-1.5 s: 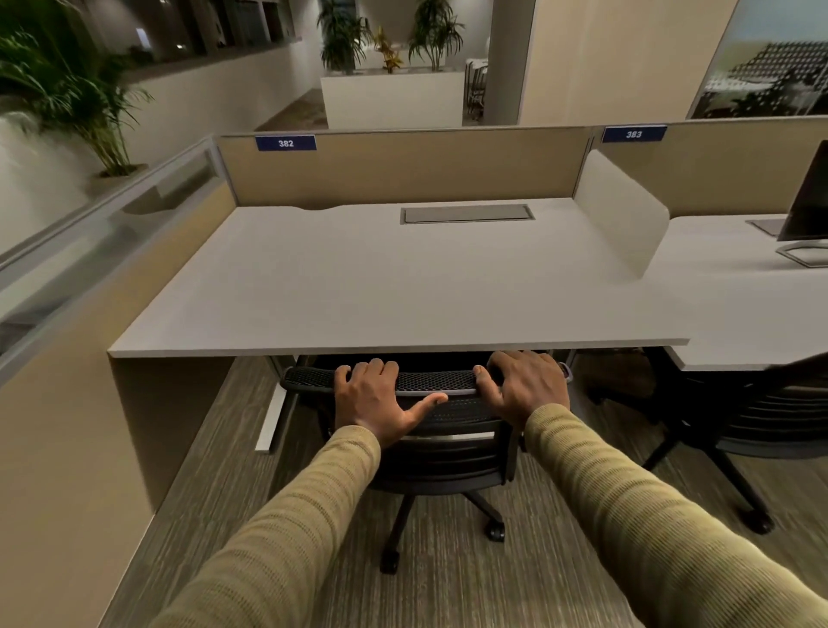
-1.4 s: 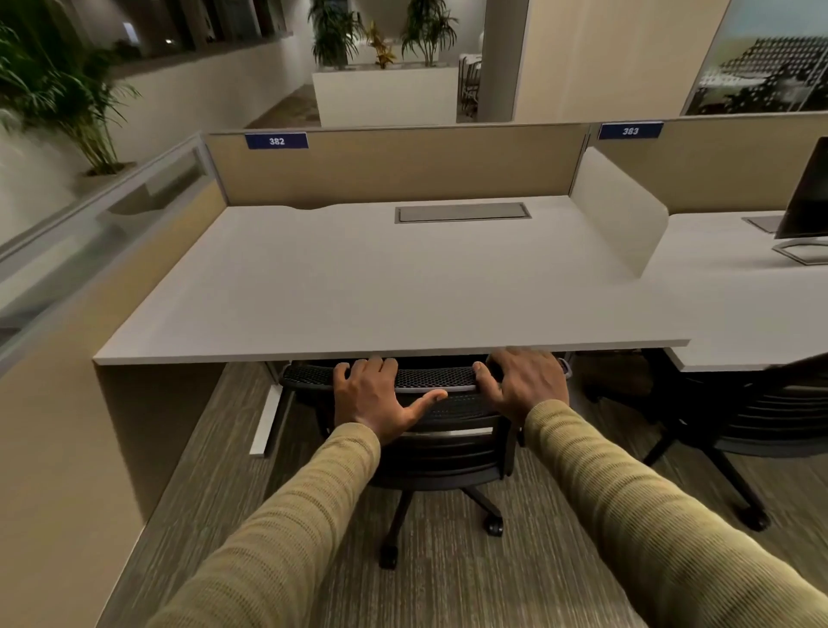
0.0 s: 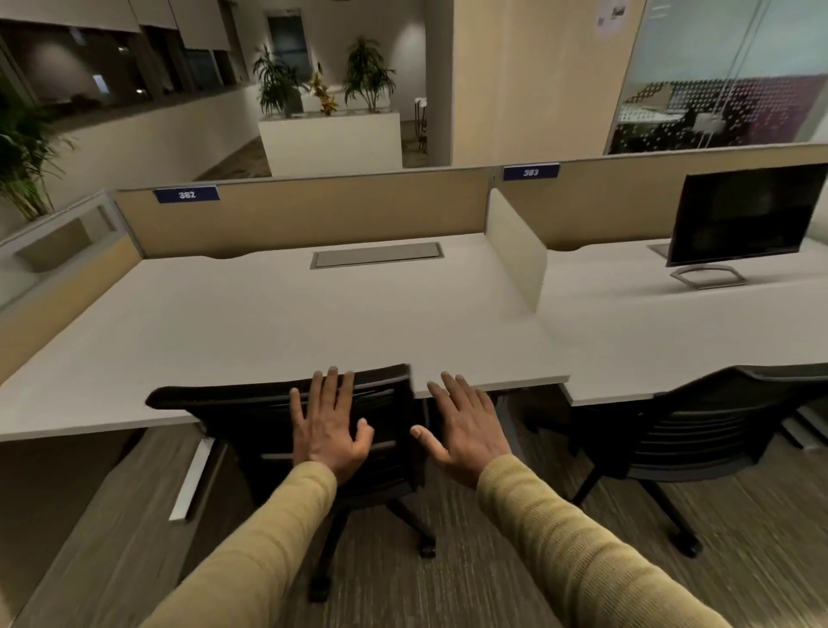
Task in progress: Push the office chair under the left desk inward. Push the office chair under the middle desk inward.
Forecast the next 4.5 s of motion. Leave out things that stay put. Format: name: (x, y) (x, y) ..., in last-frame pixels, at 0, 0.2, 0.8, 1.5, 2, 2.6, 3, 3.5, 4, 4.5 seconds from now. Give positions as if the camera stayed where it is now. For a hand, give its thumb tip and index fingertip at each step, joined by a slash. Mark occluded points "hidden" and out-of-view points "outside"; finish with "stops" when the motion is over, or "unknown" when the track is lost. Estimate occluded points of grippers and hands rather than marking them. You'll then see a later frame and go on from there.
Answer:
black slatted-back office chair: (692, 427) (692, 427) (692, 427) (712, 431) (723, 434) (801, 490) outside outside outside (809, 433)
left hand: (364, 419)/(344, 370) (492, 430)/(468, 373) (791, 387)/(750, 347) (806, 351)/(742, 368) outside/(785, 392) outside outside outside outside outside
right hand: (415, 425)/(431, 379) (529, 432)/(539, 384) (820, 398)/outside outside outside outside outside outside outside outside

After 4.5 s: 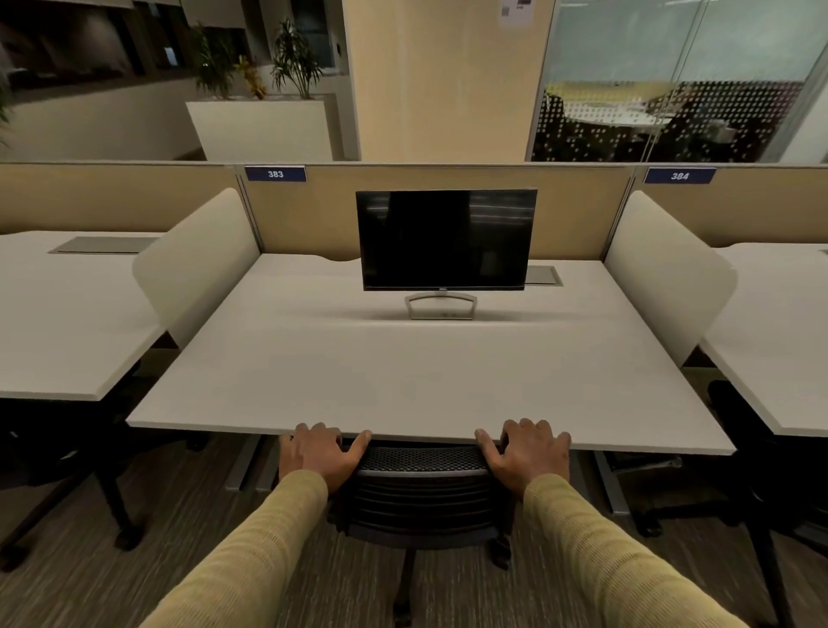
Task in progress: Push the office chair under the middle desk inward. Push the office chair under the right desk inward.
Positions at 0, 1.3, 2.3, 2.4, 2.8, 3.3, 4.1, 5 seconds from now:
black slatted-back office chair: (420, 492) (425, 469) stops
black slatted-back office chair: (787, 482) (787, 482) (787, 482) (787, 482) outside outside outside outside
left hand: (370, 432)/(337, 459) (447, 421)/(421, 419) outside outside outside outside outside outside
right hand: (480, 430)/(507, 441) (532, 452)/(548, 423) outside outside outside outside outside outside

